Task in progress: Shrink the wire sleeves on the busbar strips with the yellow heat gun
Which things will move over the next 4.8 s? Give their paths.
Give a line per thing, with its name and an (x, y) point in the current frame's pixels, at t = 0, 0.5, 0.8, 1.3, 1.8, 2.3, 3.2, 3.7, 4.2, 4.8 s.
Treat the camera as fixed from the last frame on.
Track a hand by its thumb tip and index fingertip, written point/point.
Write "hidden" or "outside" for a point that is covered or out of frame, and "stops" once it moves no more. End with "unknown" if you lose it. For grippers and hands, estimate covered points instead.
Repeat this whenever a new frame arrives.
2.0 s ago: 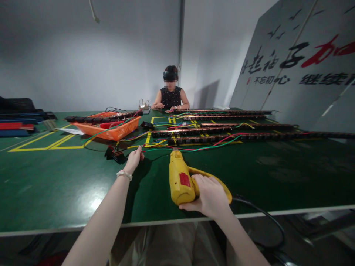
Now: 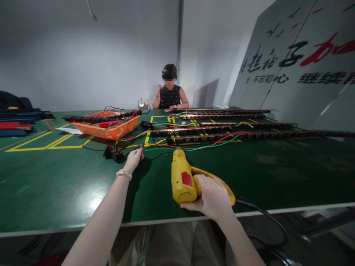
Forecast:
yellow heat gun: (184, 178) (156, 183) (144, 189) (165, 189) (184, 182) (152, 185) (166, 196) (186, 182) (167, 181) (159, 185)
left hand: (143, 148)/(142, 156) (143, 148)/(143, 157) (143, 148)/(142, 155) (144, 148)/(143, 157) (143, 147)/(143, 156) (143, 148)/(143, 156) (144, 148)/(143, 156) (144, 147)/(144, 157) (149, 150)/(147, 156) (158, 156)/(163, 147)
right hand: (182, 205)/(194, 183) (154, 203)/(168, 186) (141, 214)/(157, 192) (166, 222)/(176, 188) (185, 210)/(193, 182) (148, 218)/(165, 190) (168, 235)/(177, 193) (187, 211)/(196, 184) (164, 208)/(179, 186) (169, 198)/(173, 188)

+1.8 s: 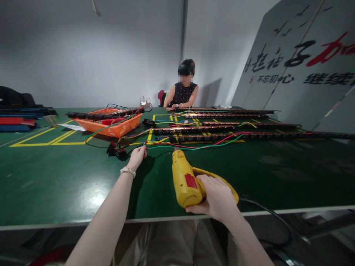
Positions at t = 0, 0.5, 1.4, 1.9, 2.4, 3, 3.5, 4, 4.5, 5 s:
yellow heat gun: (186, 180) (155, 183) (170, 194) (188, 181) (170, 179) (162, 183) (163, 183) (179, 188) stops
left hand: (146, 145)/(146, 154) (146, 146)/(145, 154) (147, 146)/(146, 154) (146, 145)/(146, 155) (151, 148)/(149, 154) (160, 154)/(165, 145) (159, 151)/(163, 143) (162, 148)/(160, 148) (160, 147)/(161, 146) (158, 149)/(157, 150)
right hand: (187, 208)/(195, 181) (151, 215)/(168, 188) (171, 232)/(180, 191) (190, 209)/(198, 183) (167, 205)/(182, 184) (172, 196)/(175, 187) (160, 215)/(176, 189) (180, 221)/(189, 188) stops

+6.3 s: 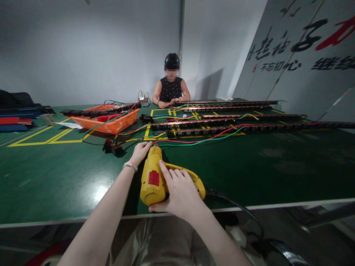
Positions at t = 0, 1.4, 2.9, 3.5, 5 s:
yellow heat gun: (154, 176) (192, 170) (151, 178) (170, 176) (152, 180)
right hand: (147, 211)/(161, 162) (191, 198)/(194, 155) (144, 209)/(155, 164) (169, 208)/(172, 161) (149, 206)/(155, 165)

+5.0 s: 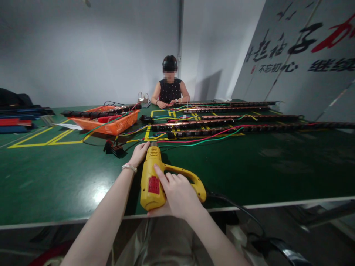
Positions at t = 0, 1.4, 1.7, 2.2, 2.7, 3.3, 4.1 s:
yellow heat gun: (153, 180) (170, 172) (151, 179) (161, 181) (184, 171) (188, 170) (150, 180)
right hand: (151, 206)/(157, 165) (163, 202)/(174, 160) (150, 205)/(156, 164) (161, 206)/(162, 165) (184, 200)/(187, 157) (182, 196)/(191, 157) (140, 211)/(155, 166)

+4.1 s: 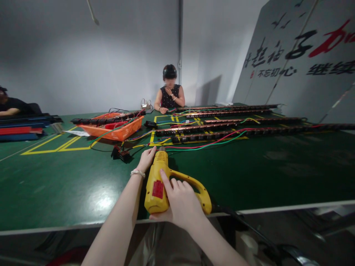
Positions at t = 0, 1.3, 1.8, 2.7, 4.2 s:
yellow heat gun: (158, 184) (199, 174) (198, 173) (159, 185) (198, 174)
right hand: (150, 215)/(162, 171) (200, 199)/(201, 159) (193, 197)/(201, 160) (155, 211)/(162, 170) (195, 199)/(201, 161)

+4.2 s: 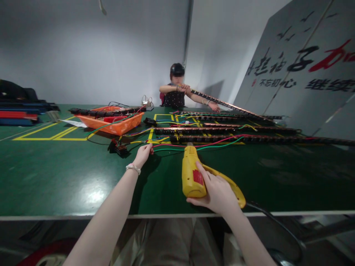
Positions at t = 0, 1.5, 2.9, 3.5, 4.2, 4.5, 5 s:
yellow heat gun: (194, 174) (171, 178) (156, 180) (160, 182) (191, 174) stops
right hand: (189, 199)/(198, 161) (166, 207)/(174, 165) (148, 210)/(162, 166) (156, 209)/(163, 167) (186, 201)/(194, 160) stops

